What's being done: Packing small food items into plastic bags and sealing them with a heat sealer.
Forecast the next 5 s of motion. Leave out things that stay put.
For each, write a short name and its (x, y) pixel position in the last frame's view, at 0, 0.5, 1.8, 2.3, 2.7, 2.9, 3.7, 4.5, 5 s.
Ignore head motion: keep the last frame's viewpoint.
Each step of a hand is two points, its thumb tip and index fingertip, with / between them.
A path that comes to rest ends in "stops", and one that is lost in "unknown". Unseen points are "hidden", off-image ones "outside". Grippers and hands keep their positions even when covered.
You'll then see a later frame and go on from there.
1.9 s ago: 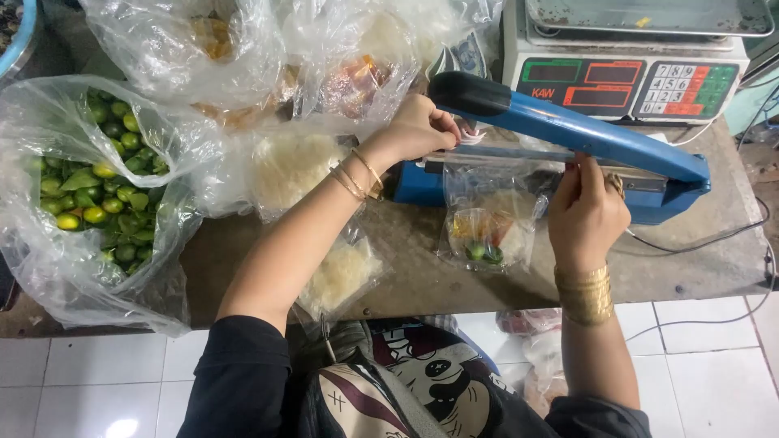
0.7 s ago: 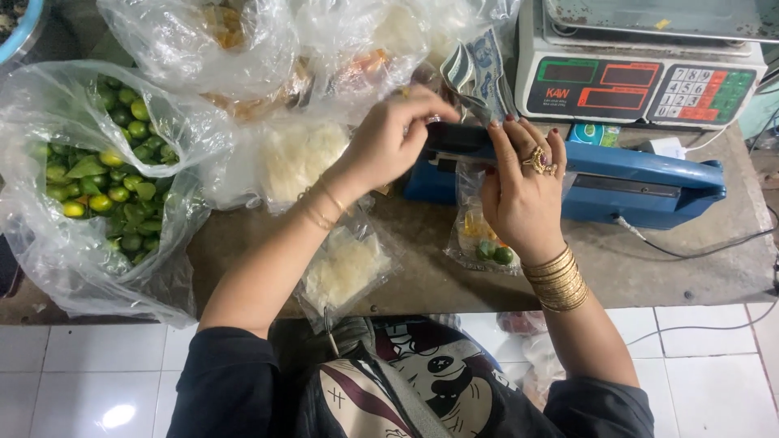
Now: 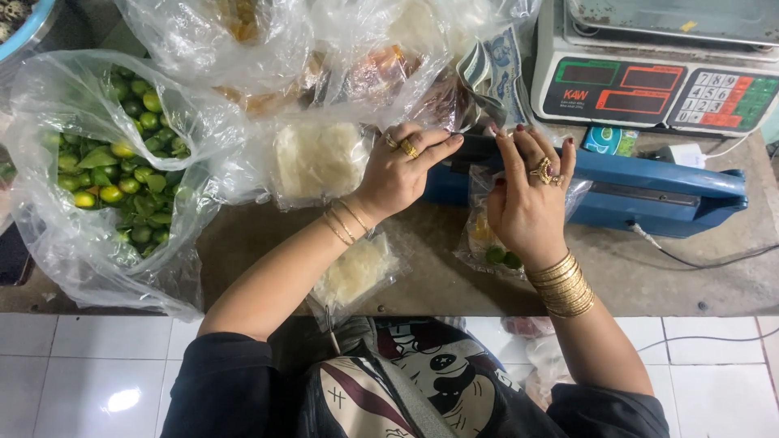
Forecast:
blue heat sealer arm with black grip: (590, 167) (587, 166) (533, 150) stops
small packet of white rice paper: (357, 270) (357, 270) (357, 270) (357, 270) (357, 270) (358, 260) (333, 235) (354, 202) (357, 193)
clear plastic bag: hidden hidden hidden hidden hidden hidden hidden (257, 162) (228, 229)
right hand: (503, 181)/(500, 131) (499, 185)/(499, 131) (532, 195)/(553, 156) (485, 258)/(476, 244) (385, 255)/(387, 239) (382, 241)/(394, 222) (330, 262)/(321, 242) (354, 207)/(347, 193) (351, 212)/(348, 179)

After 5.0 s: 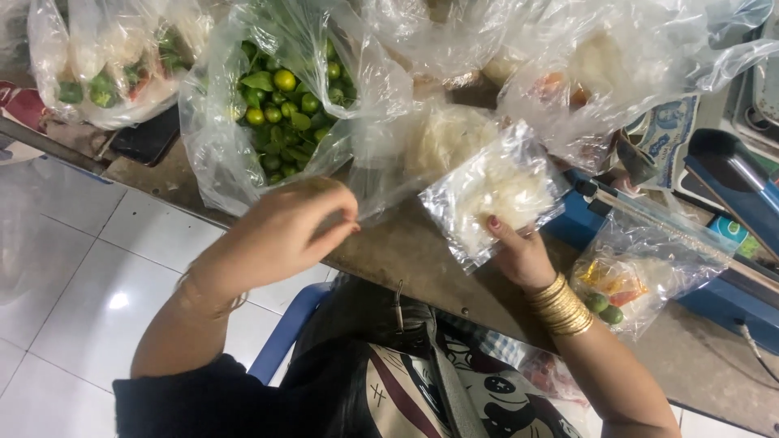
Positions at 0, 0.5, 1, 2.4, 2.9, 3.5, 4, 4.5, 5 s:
small packet of white rice paper: (497, 197) (551, 137) (508, 121) (411, 248) (396, 249) (382, 234) (376, 239) (382, 244) (380, 237)
clear plastic bag: (396, 189) (396, 251) (415, 223) (409, 240) (395, 239) (386, 230) (383, 234) (388, 236) (384, 231)
left hand: (348, 228)/(349, 224) (429, 153)/(432, 149) (426, 154)/(418, 174) (363, 237)/(380, 219) (421, 178)/(425, 173) (418, 176)/(413, 169) (418, 184)/(426, 182) (424, 186)/(425, 183) (418, 186)/(422, 181)
right hand: (491, 214)/(493, 182) (535, 175)/(527, 163) (497, 136)/(486, 162) (473, 283)/(476, 263) (330, 126)/(308, 127) (280, 41)/(274, 46) (263, 49)/(296, 36) (262, 74)/(279, 69) (157, 80)/(144, 84)

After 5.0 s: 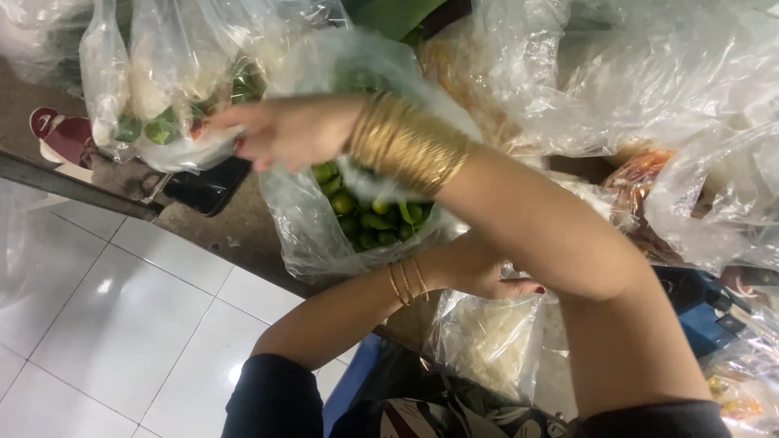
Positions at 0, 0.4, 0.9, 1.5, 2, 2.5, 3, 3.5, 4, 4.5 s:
small packet of white rice paper: (489, 344) (492, 345) (492, 347) (490, 342) (488, 344) (490, 342) (505, 353) outside outside outside
clear plastic bag: (493, 337) (495, 339) (495, 341) (494, 336) (491, 338) (493, 336) (507, 343) (580, 429) outside (567, 436)
small green lime: hidden hidden hidden hidden hidden hidden (500, 162) (622, 301) (656, 349) outside
left hand: (539, 291)/(544, 284) (539, 295)/(548, 296) (536, 289)/(543, 293) (537, 287)/(538, 285) (536, 292)/(539, 284) (536, 293)/(541, 293) (544, 289)/(556, 288) (598, 365)/(606, 359) (645, 420)/(650, 408) outside
right hand: (259, 154)/(234, 148) (368, 92)/(380, 95) (360, 119)/(353, 122) (382, 99)/(361, 104) (376, 120)/(357, 115) (359, 115)/(374, 115) (494, 181)/(475, 162) (623, 326)/(594, 296) (654, 390)/(604, 352) (631, 365)/(608, 349)

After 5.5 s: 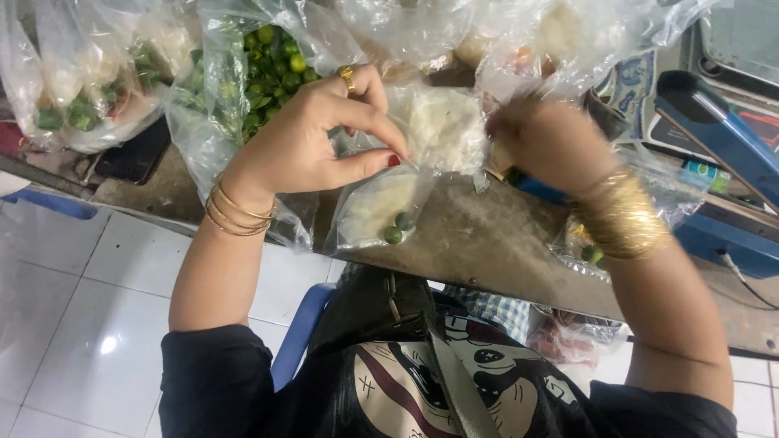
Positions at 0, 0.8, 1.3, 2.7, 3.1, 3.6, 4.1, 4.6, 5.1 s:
small packet of white rice paper: (377, 207) (381, 199) (363, 203) (376, 177) (373, 179) (365, 177) (354, 177) (358, 178) (360, 171)
clear plastic bag: (385, 198) (389, 187) (370, 194) (375, 158) (373, 158) (363, 161) (352, 162) (355, 160) (359, 152)
small green lime: (392, 235) (392, 229) (378, 231) (383, 203) (378, 204) (374, 206) (367, 204) (368, 204) (370, 197)
small green lime: (404, 221) (407, 217) (392, 220) (396, 193) (392, 193) (387, 195) (376, 190) (380, 190) (382, 184)
small tan seasoning packet: hidden (514, 100) (366, 194) (363, 181) (358, 183) (351, 187) (340, 191) (344, 191) (345, 185)
orange-red sauce packet: hidden hidden hidden hidden (543, 63) (377, 70) (349, 110) (347, 176) (349, 173)
left hand: (397, 156)/(408, 155) (421, 128)/(425, 127) (396, 148)/(402, 148) (374, 85)/(382, 79) (369, 88)/(370, 86) (363, 100)/(366, 95) (353, 90)/(356, 87) (358, 85)/(358, 80) (358, 76)/(360, 73)
right hand: (503, 127)/(499, 134) (538, 89)/(523, 93) (406, 150)/(403, 143) (550, 59)/(554, 64) (563, 29)/(560, 43) (405, 58)/(402, 54) (364, 84)/(362, 96) (376, 44)/(386, 62) (399, 29)/(405, 40)

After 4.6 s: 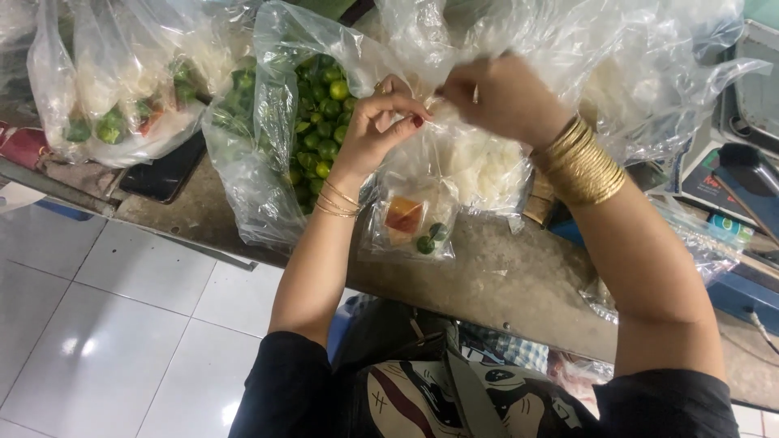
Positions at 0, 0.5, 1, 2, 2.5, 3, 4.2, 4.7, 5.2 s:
small packet of white rice paper: (415, 217) (416, 208) (413, 204) (422, 215) (500, 250) (506, 296) (535, 245) (539, 242) (559, 252)
clear plastic bag: (414, 198) (416, 189) (412, 184) (423, 203) (502, 227) (505, 282) (542, 225) (547, 214) (567, 237)
small green lime: (425, 245) (425, 237) (424, 235) (432, 247) (519, 272) (515, 344) (549, 265) (551, 262) (572, 271)
small green lime: (438, 231) (438, 224) (436, 221) (444, 234) (534, 261) (532, 327) (566, 258) (569, 256) (591, 266)
small tan seasoning packet: (399, 229) (399, 222) (396, 220) (405, 234) (477, 266) hidden (516, 264) (519, 259) (539, 269)
orange-red sauce packet: (404, 214) (404, 210) (402, 208) (411, 220) (486, 260) (495, 323) (519, 256) (521, 252) (541, 263)
left hand: (424, 123)/(426, 119) (423, 113)/(426, 110) (420, 109)/(422, 106) (438, 140)/(444, 139) (461, 186)/(466, 166) (504, 311)/(500, 266) (497, 205)/(508, 187) (499, 201)/(508, 190) (515, 216)/(528, 202)
right hand: (442, 81)/(447, 99) (440, 59)/(444, 69) (455, 53)/(448, 57) (452, 154)/(441, 160) (546, 206)/(545, 198) (630, 213)/(645, 141) (602, 201)/(587, 197) (599, 202)/(597, 195) (628, 220)/(628, 200)

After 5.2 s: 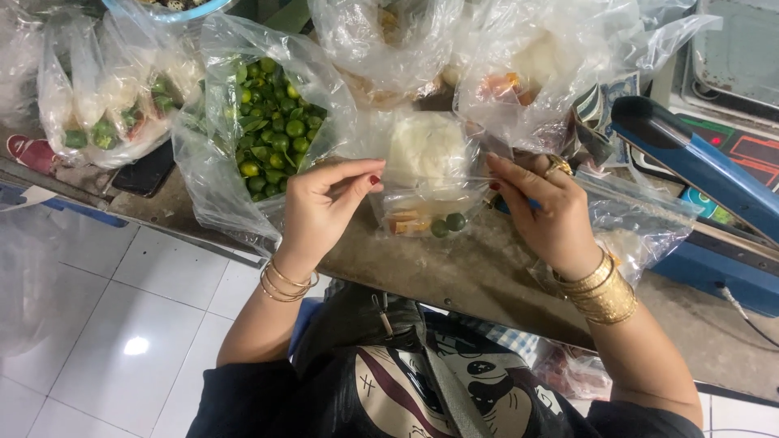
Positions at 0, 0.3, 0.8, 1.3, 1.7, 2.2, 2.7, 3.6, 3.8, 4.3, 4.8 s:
clear bag filled with rice paper, limes and sauce: (621, 237) (621, 237) (621, 237) (612, 245) (461, 212) (104, 162) (155, 158) stops
small packet of white rice paper: (426, 209) (467, 227) (582, 340) (594, 332) (595, 336) (593, 330) (591, 323) (607, 285) (604, 270) (589, 263) (593, 255)
clear plastic bag: (432, 195) (475, 219) (596, 337) (605, 327) (606, 327) (606, 318) (606, 310) (622, 278) (622, 269) (599, 249) (601, 240)
small green lime: (439, 227) (485, 243) hidden hidden hidden hidden hidden (618, 310) (613, 283) (592, 294) (598, 289)
small green lime: (456, 221) (503, 240) hidden hidden hidden hidden hidden (641, 311) (635, 290) (616, 289) (619, 283)
small tan seasoning packet: (408, 226) (449, 236) hidden hidden hidden hidden hidden (580, 295) (579, 272) (557, 281) (561, 275)
orange-red sauce packet: (409, 220) (452, 231) (565, 346) hidden hidden hidden hidden (580, 289) (582, 266) (562, 272) (566, 265)
left hand: (375, 176)/(382, 161) (415, 201)/(414, 201) (566, 191)/(576, 160) (609, 197)/(603, 205) (418, 190)/(422, 184) (18, 129)/(17, 127) (66, 129)/(25, 129) (581, 232)/(584, 231) (580, 235)/(584, 230) (583, 179)/(583, 185) (585, 165)/(585, 177)
right hand: (502, 178)/(490, 157) (550, 211)/(550, 211) (698, 332)/(687, 345) (719, 344)/(723, 345) (723, 338)/(723, 335) unknown

